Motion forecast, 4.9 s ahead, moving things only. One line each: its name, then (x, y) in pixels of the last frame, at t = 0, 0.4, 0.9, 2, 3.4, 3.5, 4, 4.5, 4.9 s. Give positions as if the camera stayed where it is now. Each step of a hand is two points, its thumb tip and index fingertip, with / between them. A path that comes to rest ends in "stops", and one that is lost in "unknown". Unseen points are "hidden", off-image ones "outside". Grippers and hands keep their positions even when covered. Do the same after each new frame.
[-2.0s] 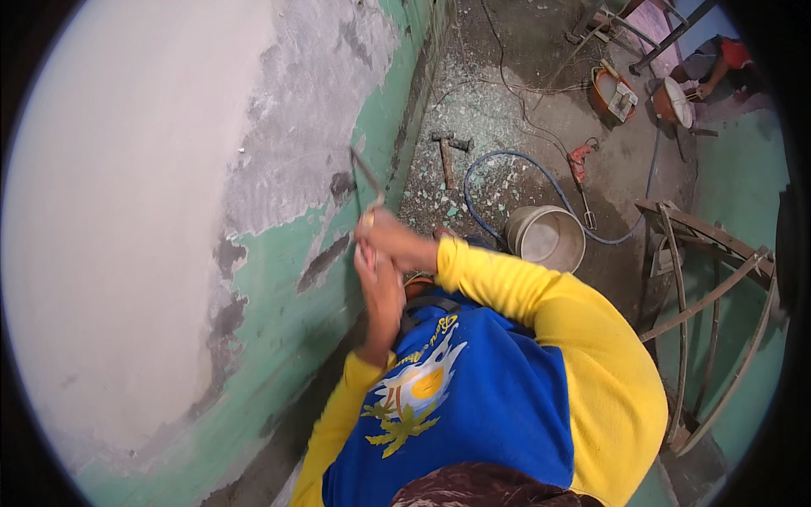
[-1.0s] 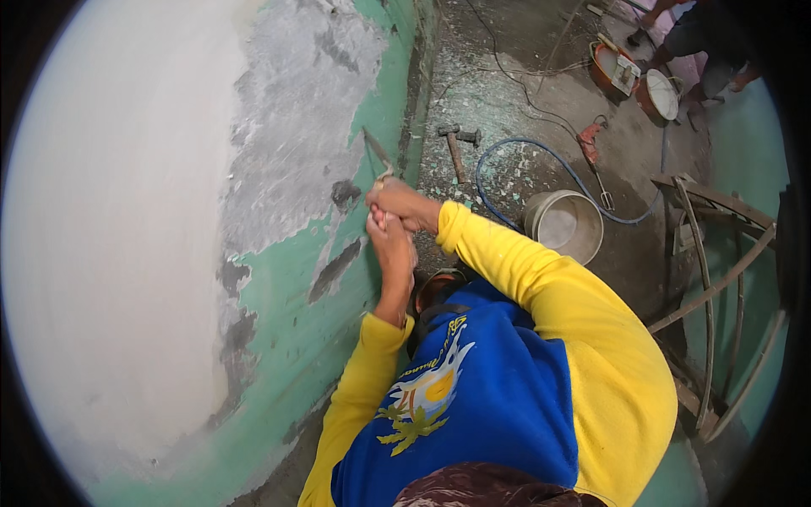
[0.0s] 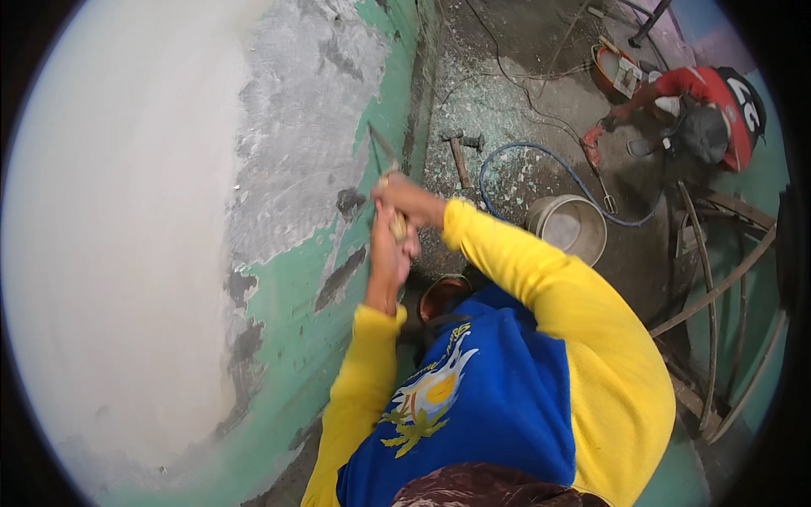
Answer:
metal trowel with wooden handle: (388, 175) (381, 191) (383, 199) (396, 153) (389, 153) (388, 167) (387, 133) (383, 177) (377, 199)
left hand: (389, 207)/(400, 210) (378, 238)/(387, 228) (382, 236)/(394, 232) (394, 190)/(405, 190) (386, 196)/(398, 193) (388, 198)/(403, 198) (377, 169)/(394, 173) (386, 207)/(403, 208) (380, 243)/(398, 238)
right hand: (372, 197)/(376, 201) (366, 223)/(372, 228) (366, 224)/(371, 222) (380, 186)/(384, 185) (371, 186)/(377, 189) (372, 187)/(379, 189) (365, 162)/(369, 165) (368, 194)/(376, 196) (359, 227)/(369, 215)

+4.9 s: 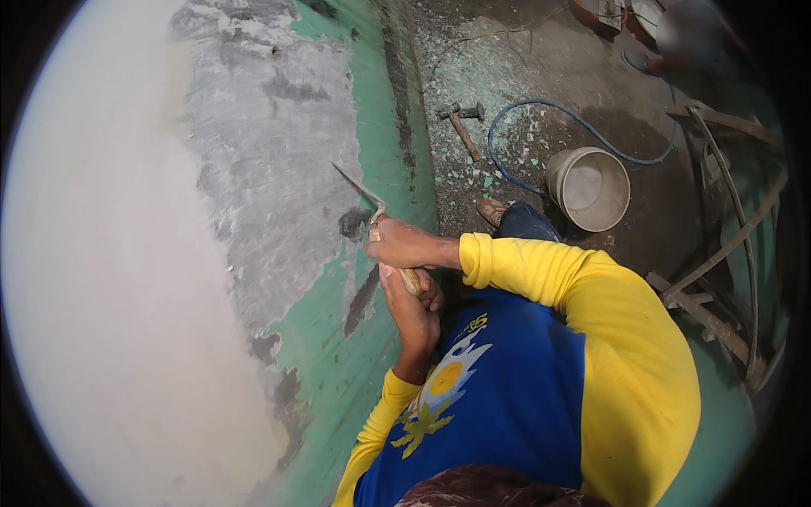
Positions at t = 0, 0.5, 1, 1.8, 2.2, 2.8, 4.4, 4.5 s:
metal trowel with wooden handle: (378, 214) (378, 169) (545, 196) (597, 238) (596, 242) (570, 251) (395, 257) (397, 251)
left hand: (388, 264)/(406, 252) (417, 302)/(420, 295) (479, 337)/(478, 333) (466, 334)/(465, 331) (485, 337)/(478, 330) (478, 338)/(480, 332) (380, 274)/(399, 265) (381, 272)/(399, 263)
right hand: (368, 244)/(377, 228) (360, 176)/(362, 177) (538, 212)/(539, 203) (586, 257)/(591, 249) (603, 254)/(604, 249) (564, 256)/(572, 259) (388, 271)/(394, 293) (389, 268)/(394, 290)

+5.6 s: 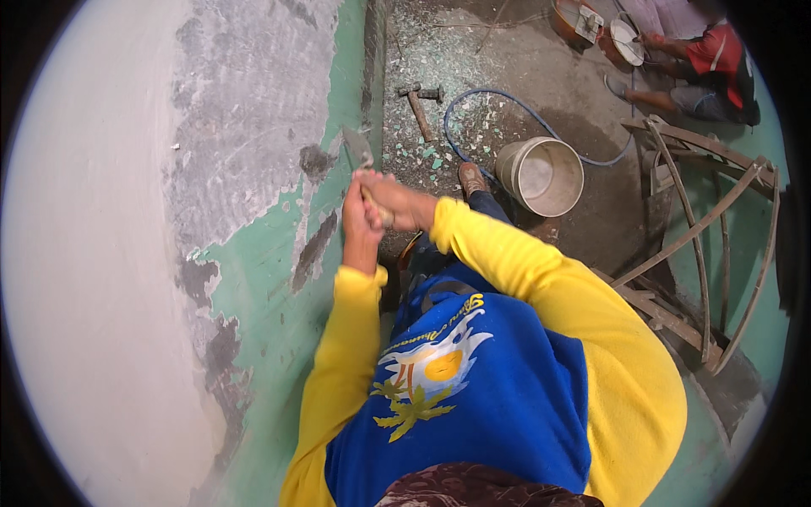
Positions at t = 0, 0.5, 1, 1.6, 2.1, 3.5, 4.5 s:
metal trowel with wooden handle: (364, 170) (360, 177) (361, 182) (365, 157) (365, 167) (358, 183) (367, 151)
left hand: (352, 175)/(368, 175) (344, 194)/(367, 194) (348, 190)/(367, 189) (353, 166)/(369, 167) (357, 168)/(374, 169) (342, 192)/(365, 190) (353, 158)/(373, 158)
right hand: (356, 177)/(360, 197) (352, 196)/(356, 214) (356, 190)/(363, 212) (358, 166)/(363, 189) (361, 167)/(370, 192) (349, 193)/(355, 215) (360, 158)/(365, 180)

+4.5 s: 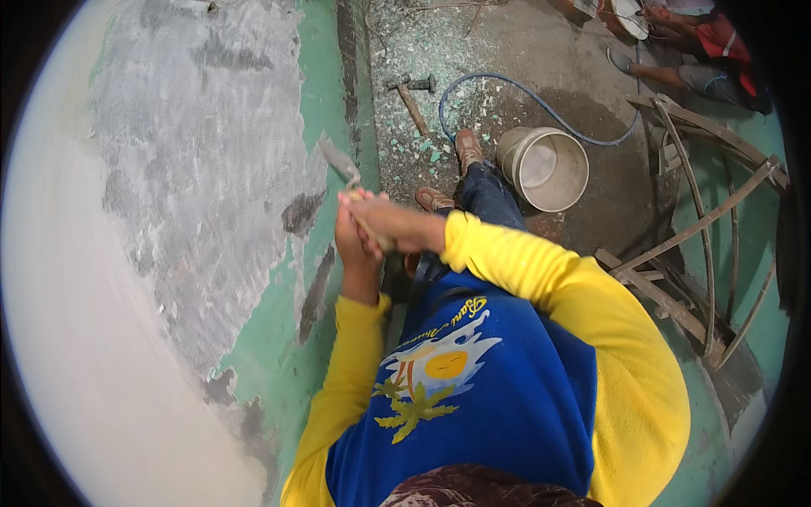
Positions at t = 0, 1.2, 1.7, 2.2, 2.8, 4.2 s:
metal trowel with wooden handle: (352, 189) (345, 198) (348, 183) (349, 215) (351, 160) (351, 135)
left hand: (340, 196)/(360, 193) (334, 211)/(355, 207) (336, 196)/(357, 192) (336, 224)/(359, 218) (338, 164)/(360, 163) (338, 138)/(357, 139)
right hand: (345, 201)/(355, 222) (338, 211)/(348, 230) (340, 193)/(348, 214) (340, 226)/(353, 248) (344, 164)/(350, 186) (342, 139)/(349, 158)

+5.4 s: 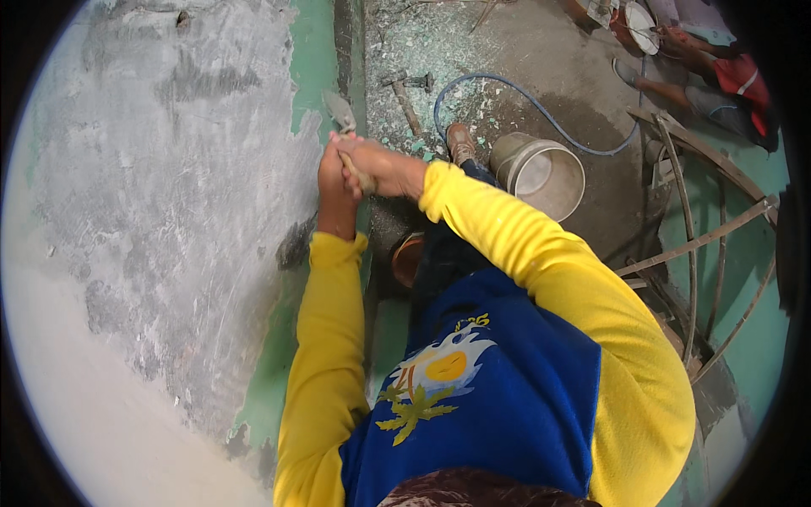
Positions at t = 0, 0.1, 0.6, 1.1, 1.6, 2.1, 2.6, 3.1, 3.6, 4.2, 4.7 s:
metal trowel with wooden handle: (345, 136) (345, 161) (344, 122) (347, 135) (346, 142) (349, 139) (350, 159) (338, 172) (339, 213) (325, 228) (362, 215)
left hand: (329, 137)/(351, 140) (324, 168)/(349, 172) (330, 124)/(351, 125) (327, 142)/(352, 143) (326, 148)/(350, 148) (331, 147)/(355, 149) (330, 169)/(353, 168) (315, 210)/(343, 195) (349, 306)/(355, 307) (354, 297)/(357, 291) (360, 301)/(362, 296)
right hand: (336, 142)/(341, 164) (333, 170)/(336, 188) (333, 126)/(338, 149) (336, 145)/(344, 171) (332, 143)/(335, 166) (337, 136)/(339, 160) (335, 163)/(336, 186) (325, 193)/(327, 212) (328, 238)/(332, 251) (324, 253)/(329, 249) (346, 233)/(347, 240)

